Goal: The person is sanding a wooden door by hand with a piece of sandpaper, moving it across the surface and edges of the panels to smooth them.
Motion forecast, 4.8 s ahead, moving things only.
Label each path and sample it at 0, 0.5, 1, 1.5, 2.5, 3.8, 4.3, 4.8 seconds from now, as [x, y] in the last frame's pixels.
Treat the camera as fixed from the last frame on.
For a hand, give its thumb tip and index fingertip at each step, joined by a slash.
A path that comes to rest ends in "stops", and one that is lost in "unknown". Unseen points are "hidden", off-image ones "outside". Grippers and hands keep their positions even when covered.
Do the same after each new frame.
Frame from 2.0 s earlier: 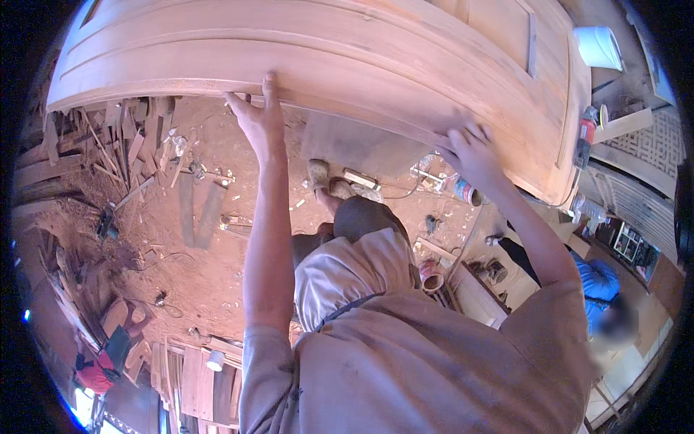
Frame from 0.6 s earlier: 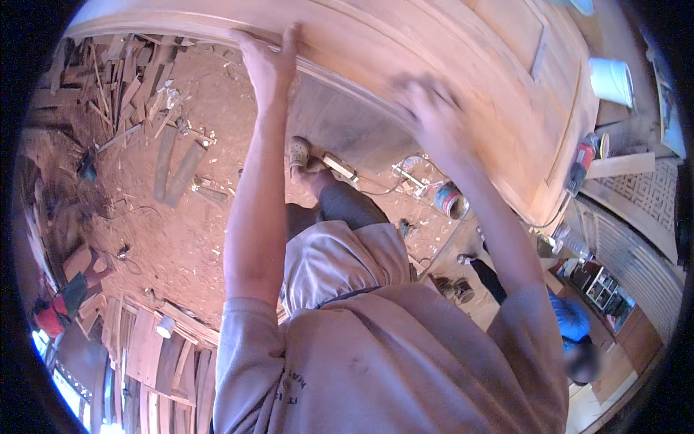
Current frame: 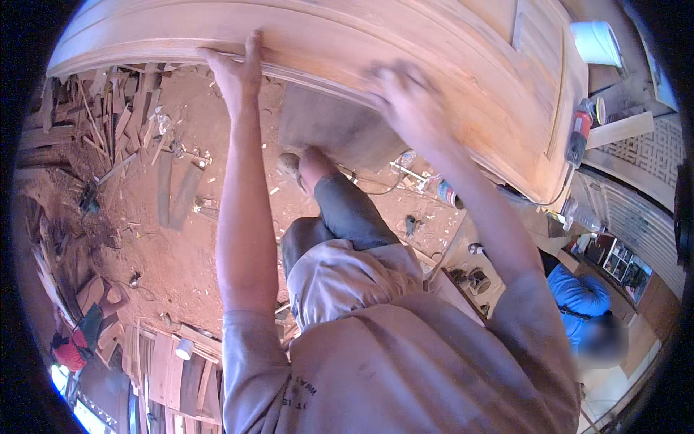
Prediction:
wooden sanding block: hidden hidden [475, 143] [464, 136] hidden hidden hidden [490, 152]
left hand: [262, 30]/[197, 49] [258, 31]/[194, 48] [253, 36]/[192, 50] [344, 67]/[289, 73] [390, 78]/[337, 74] stops
right hand: [377, 94]/[385, 79] [389, 100]/[394, 84] [464, 148]/[471, 136] [457, 142]/[465, 132] [467, 144]/[472, 132] [467, 142]/[470, 128] [470, 150]/[474, 135] [475, 151]/[478, 134]

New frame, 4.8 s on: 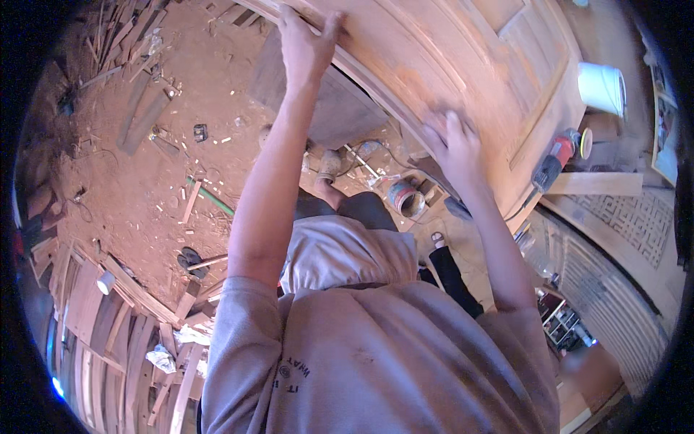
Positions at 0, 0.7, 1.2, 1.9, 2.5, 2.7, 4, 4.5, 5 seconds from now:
wooden sanding block: [442, 126] hidden hidden [415, 77] [462, 165] [471, 188] [475, 170] [480, 178] [481, 183]
left hand: [348, 14]/[301, 5] [346, 11]/[307, 6] outside/[311, 8] [328, 8]/[297, 5] [367, 34]/[296, 14] [373, 32]/[301, 13] [371, 29]/[307, 7] [369, 30]/[296, 9] [364, 30]/[293, 8]
right hand: [424, 119]/[433, 100] [387, 70]/[397, 57] [356, 32]/[360, 20] [390, 78]/[399, 63] [438, 162]/[449, 155] [447, 182]/[466, 184] [455, 164]/[465, 151] [457, 171]/[468, 158] [463, 179]/[472, 168]

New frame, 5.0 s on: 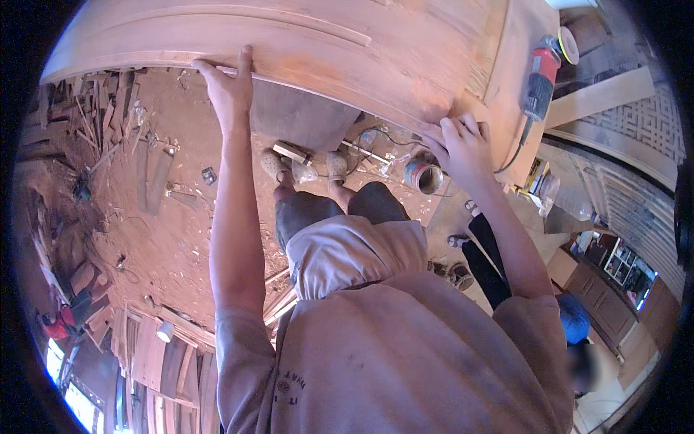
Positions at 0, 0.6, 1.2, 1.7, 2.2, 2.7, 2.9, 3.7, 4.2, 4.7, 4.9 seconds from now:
wooden sanding block: [442, 133] [445, 135] [436, 124] [437, 129] [388, 98] [332, 70] [355, 81] [437, 135] [463, 69] [480, 39] [486, 29]
left hand: [251, 47]/[196, 61] [252, 45]/[194, 59] [247, 46]/[193, 60] [245, 51]/[191, 64] [250, 48]/[195, 61] [254, 50]/[199, 61] [232, 54]/[182, 54] outside outside outside outside
right hand: [420, 137]/[425, 121] [422, 134]/[432, 121] [404, 126]/[410, 110] [417, 136]/[424, 120] [358, 105]/[365, 86] [312, 84]/[322, 70] [359, 118]/[363, 113] [436, 139]/[448, 141] [463, 67]/[475, 72] [468, 66]/[475, 65] [487, 25]/[489, 29]

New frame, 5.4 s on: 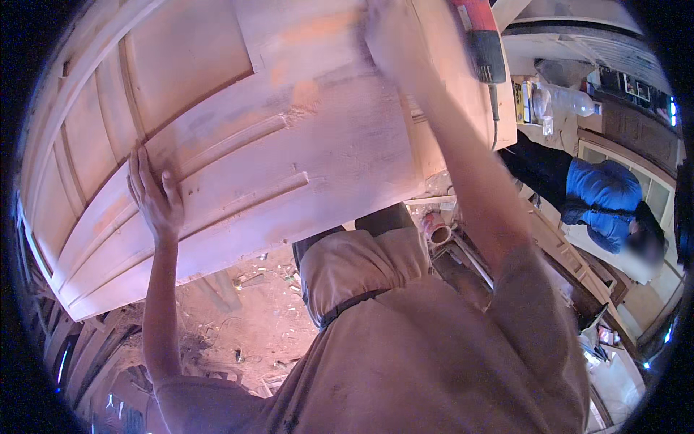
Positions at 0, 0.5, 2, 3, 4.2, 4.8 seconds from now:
left hand: [168, 166]/[143, 144] [164, 175]/[139, 154] [158, 163]/[137, 146] [162, 169]/[137, 153] [171, 162]/[141, 147] [173, 174]/[143, 159]
right hand: [377, 25]/[382, 20] [393, 103]/[398, 91] [416, 159]/[415, 150] [397, 88]/[398, 83] outside outside

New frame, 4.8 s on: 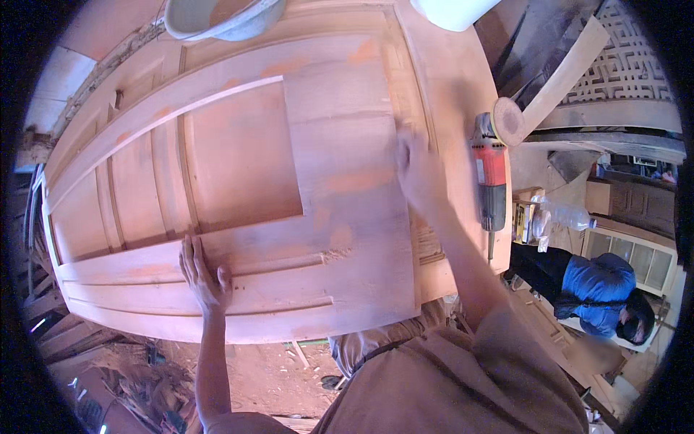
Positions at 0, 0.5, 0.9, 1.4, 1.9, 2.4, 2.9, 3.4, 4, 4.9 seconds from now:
wooden sanding block: [403, 136] [399, 145] hidden hidden hidden hidden hidden hidden [391, 87] [394, 53]
right hand: [403, 134]/[407, 131] [396, 122]/[401, 120] [385, 38]/[390, 41] [384, 40]/[389, 39] [396, 97]/[403, 94] [419, 273]/[426, 266] [387, 42]/[393, 43] [389, 52]/[389, 54] [389, 70]/[391, 72] [392, 53]/[392, 55]

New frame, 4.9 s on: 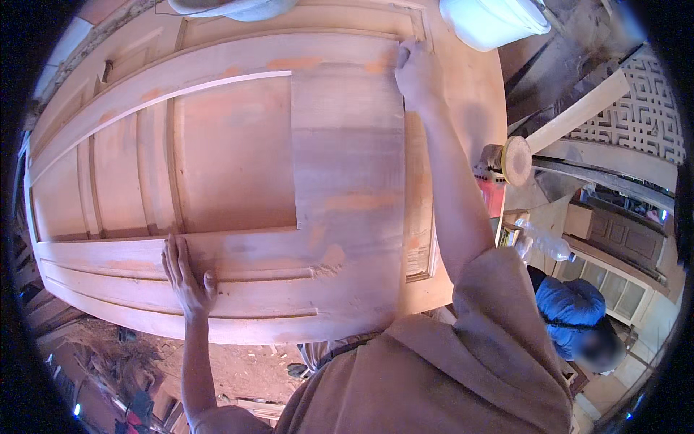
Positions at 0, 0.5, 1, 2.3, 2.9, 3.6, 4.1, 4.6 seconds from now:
wooden sanding block: [404, 61] [418, 61] [423, 155] [365, 312] [368, 300] [400, 284] [382, 321] [338, 316]
round sandpaper piece with white backing: hidden hidden [424, 147] [349, 311] [354, 297] [321, 283] [356, 260] [512, 142]
left hand: [210, 270]/[178, 240] [211, 266]/[180, 235] [211, 264]/[178, 237] [352, 308]/[346, 298] [350, 295]/[342, 279] [314, 288]/[298, 276] [377, 302]/[336, 279] [317, 317]/[310, 300]
right hand: [402, 61]/[402, 63] [406, 25]/[409, 31] [437, 136]/[426, 130] [363, 318]/[361, 304] [364, 304]/[364, 291] [396, 271]/[386, 280] [368, 257]/[361, 247] [539, 159]/[526, 157]

